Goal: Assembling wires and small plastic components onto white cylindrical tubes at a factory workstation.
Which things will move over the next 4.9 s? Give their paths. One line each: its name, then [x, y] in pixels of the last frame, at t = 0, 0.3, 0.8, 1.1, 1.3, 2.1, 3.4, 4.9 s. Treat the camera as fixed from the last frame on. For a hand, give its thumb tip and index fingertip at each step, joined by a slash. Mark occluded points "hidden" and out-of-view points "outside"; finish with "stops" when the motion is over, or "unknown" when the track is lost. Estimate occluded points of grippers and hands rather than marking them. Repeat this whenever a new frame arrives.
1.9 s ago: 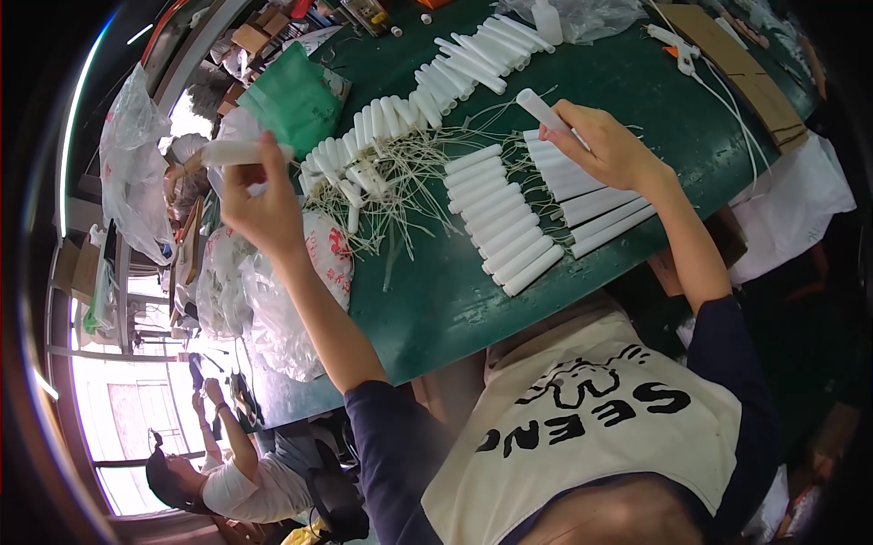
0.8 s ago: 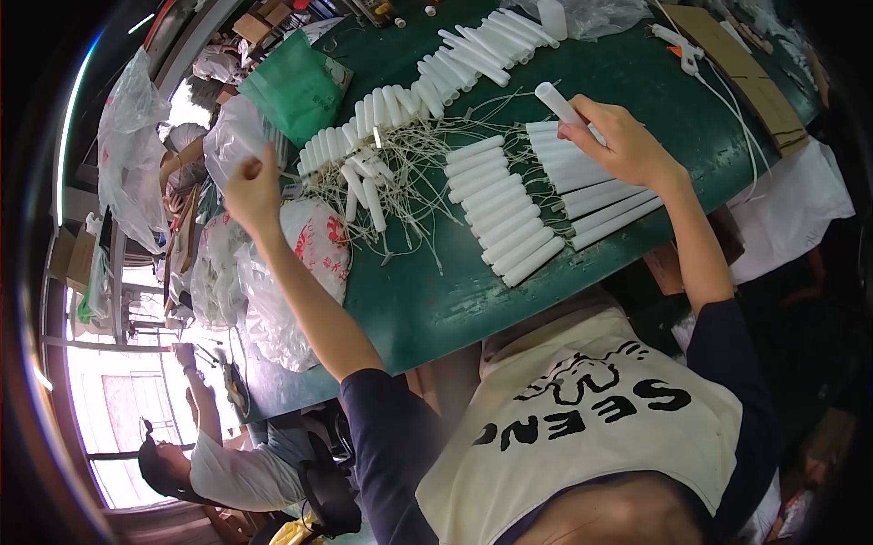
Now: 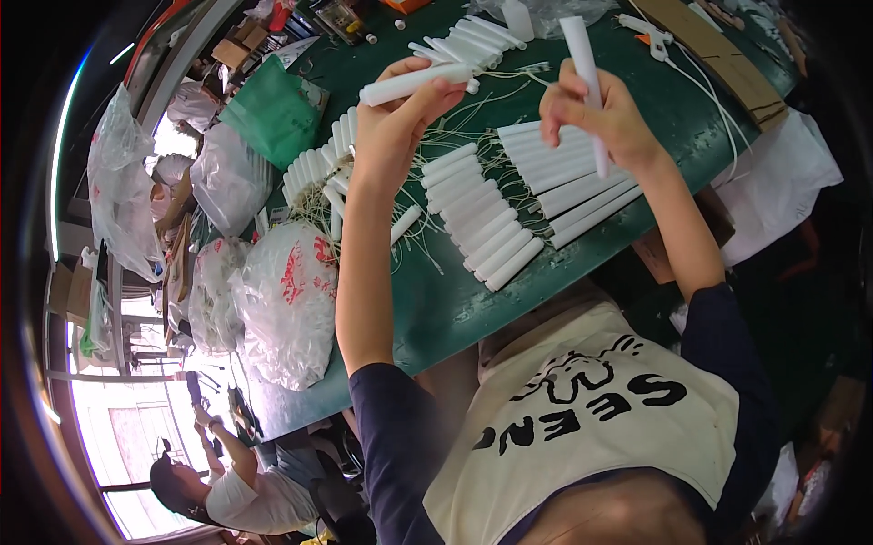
short white tube with wires: [416, 83] [424, 128] [446, 147] [450, 137] [450, 137] [450, 137] hidden hidden
long white tapered tube: [588, 89] [601, 81] [597, 80] [589, 76] [585, 90] [581, 117] [546, 121] [534, 117]
left hand: [437, 81]/[428, 64] [433, 129]/[423, 114] [438, 153]/[435, 142] [465, 124]/[460, 116] [533, 117]/[531, 103] [516, 117]/[517, 103] [484, 129]/[481, 121] [474, 127]/[475, 117]
right hand: [550, 109]/[583, 102] [569, 84]/[593, 90] [568, 84]/[588, 89] [568, 89]/[586, 95] [565, 109]/[584, 111] [575, 126]/[586, 108] [535, 121]/[537, 113] [519, 119]/[517, 106]

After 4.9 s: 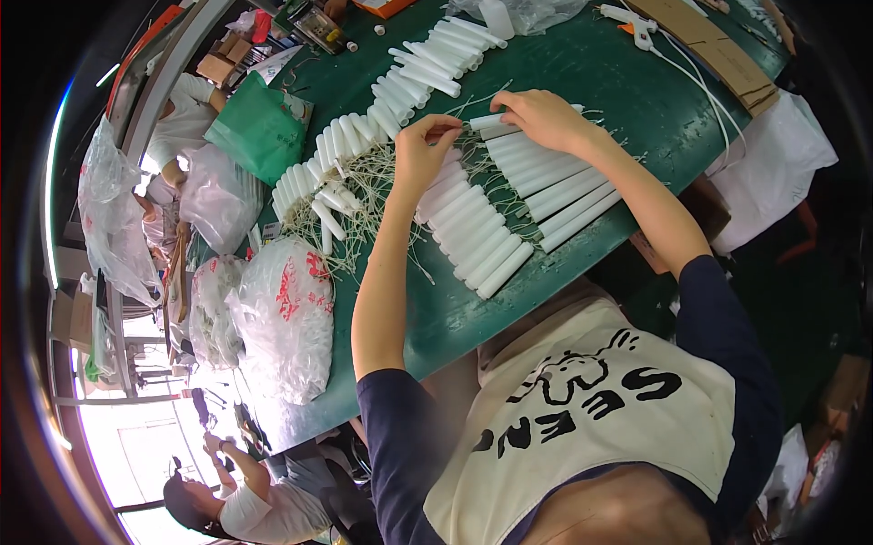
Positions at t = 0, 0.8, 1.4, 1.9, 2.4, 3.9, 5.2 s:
right hand: [504, 119]/[500, 106] [503, 124]/[499, 108] [505, 123]/[500, 108] [501, 120]/[502, 111] [501, 118]/[503, 111] [546, 87]/[541, 71] [558, 84]/[556, 80]

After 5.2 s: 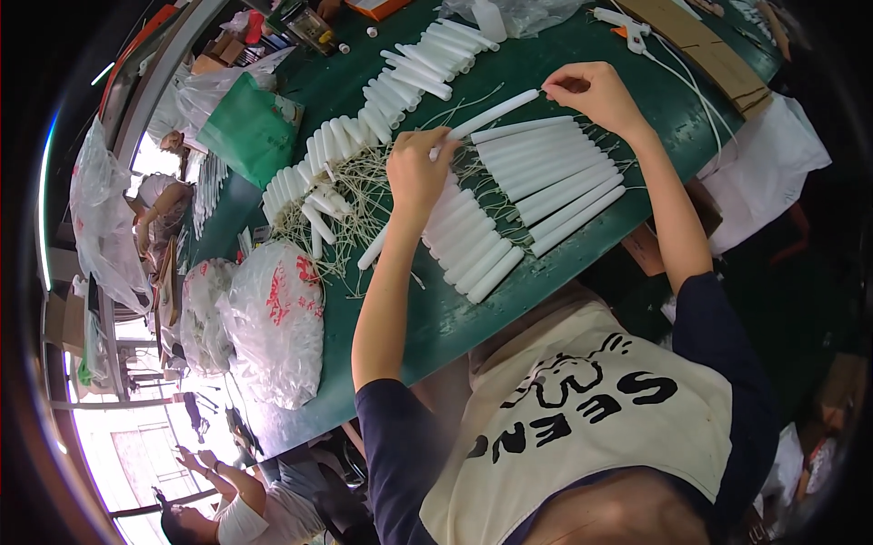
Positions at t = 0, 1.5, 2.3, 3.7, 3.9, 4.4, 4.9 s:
long white tapered tube: [494, 113] [499, 122] [506, 121] stops
short white tube with wires: hidden hidden hidden [359, 107] [275, 96] [348, 121] [407, 139]
left hand: [455, 142]/[445, 130] [395, 163]/[401, 148] [413, 159]/[413, 147] [377, 118]/[352, 131] [301, 102]/[281, 129] [377, 98]/[373, 88] [411, 144]/[407, 129]
right hand: [549, 88]/[547, 84] [529, 106]/[529, 99] [527, 115]/[524, 112] [523, 123]/[523, 118] [506, 121]/[504, 114] [470, 144]/[451, 126] [512, 89]/[517, 89]

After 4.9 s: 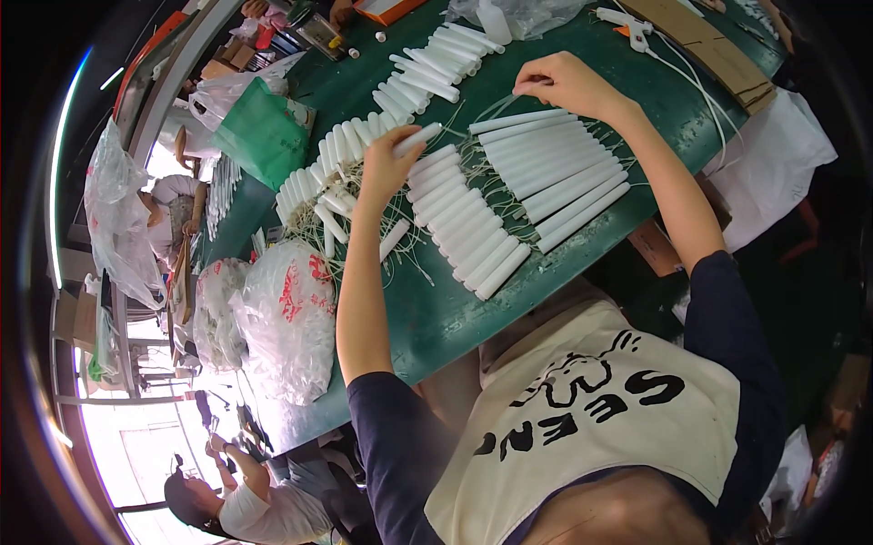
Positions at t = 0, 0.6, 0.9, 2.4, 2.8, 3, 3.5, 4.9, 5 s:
short white tube with wires: [417, 139] hidden hidden [451, 144] [451, 144] [451, 144] [451, 144] hidden hidden
long white tapered tube: hidden hidden hidden [588, 117] [597, 121] [586, 129] [582, 129] [534, 132] [532, 132]
left hand: [422, 145]/[418, 130] [434, 108]/[439, 92] [445, 102]/[450, 94] [504, 195]/[509, 185] [503, 174]/[502, 166] [484, 129]/[480, 124] [482, 121]/[478, 118] [462, 152]/[462, 144] [462, 145]/[459, 137]
right hand: [518, 90]/[523, 90] [553, 114]/[553, 110] [569, 119]/[567, 114] [567, 97]/[550, 101] [574, 106]/[562, 109] [573, 133]/[573, 128] [569, 136]/[568, 120] [509, 139]/[510, 121] [506, 138]/[507, 121]

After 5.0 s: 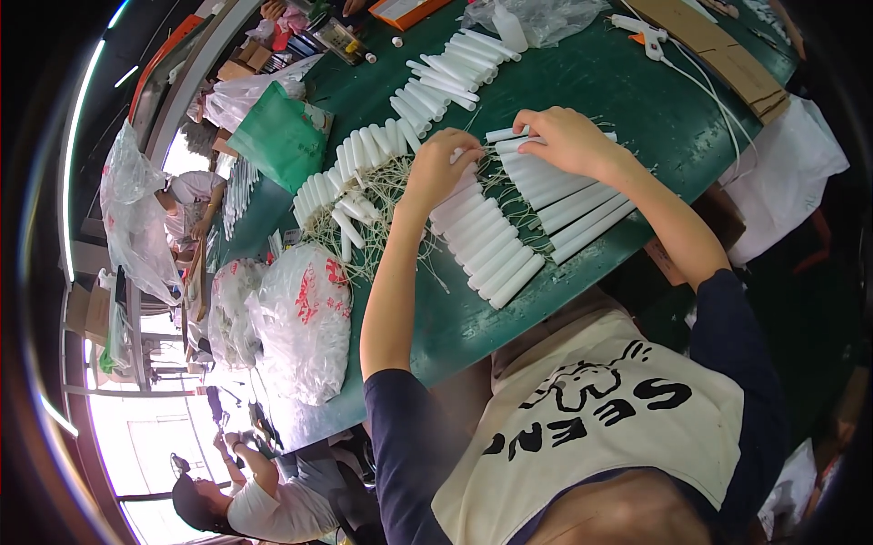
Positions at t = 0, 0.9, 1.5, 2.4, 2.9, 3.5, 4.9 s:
long white tapered tube: [548, 142] [529, 140] [529, 143] [531, 129] stops
left hand: [478, 153]/[476, 145] [473, 167]/[493, 152] [481, 154]/[483, 143] [467, 140]/[467, 132] [468, 143]/[466, 135] [470, 147]/[470, 138] [472, 144]/[475, 121]
right hand: [522, 147]/[523, 130] [521, 145]/[523, 131] [521, 150]/[520, 135] [513, 131]/[511, 116] stops

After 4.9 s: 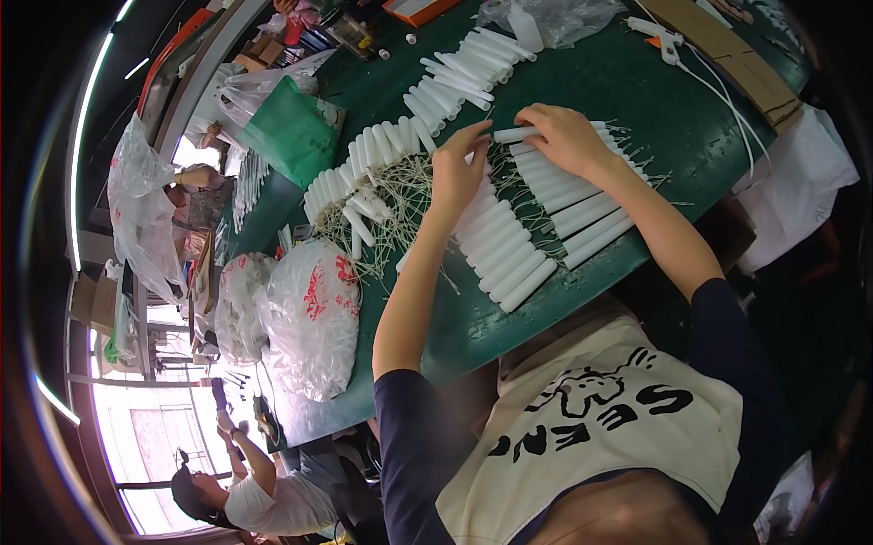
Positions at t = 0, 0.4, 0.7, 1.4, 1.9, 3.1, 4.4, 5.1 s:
short white tube with wires: hidden hidden [473, 152] [468, 158] [458, 161] stops
long white tapered tube: hidden hidden hidden hidden [433, 123] [508, 133] [537, 113] [530, 128]
short white tube with wires: hidden hidden hidden hidden hidden hidden [264, 178] [251, 222]
left hand: [485, 145]/[487, 122] [485, 148]/[498, 109] [474, 149]/[478, 136] [455, 158]/[465, 151] [429, 128]/[430, 115] [504, 213]/[510, 198] [275, 173]/[257, 180] [260, 223]/[248, 228]
right hand: [531, 137]/[525, 123] [537, 128]/[520, 119] [549, 127]/[523, 118] [557, 135]/[527, 121] [551, 140]/[529, 130] [499, 140]/[480, 152] [527, 118]/[515, 145] [524, 141]/[517, 168]

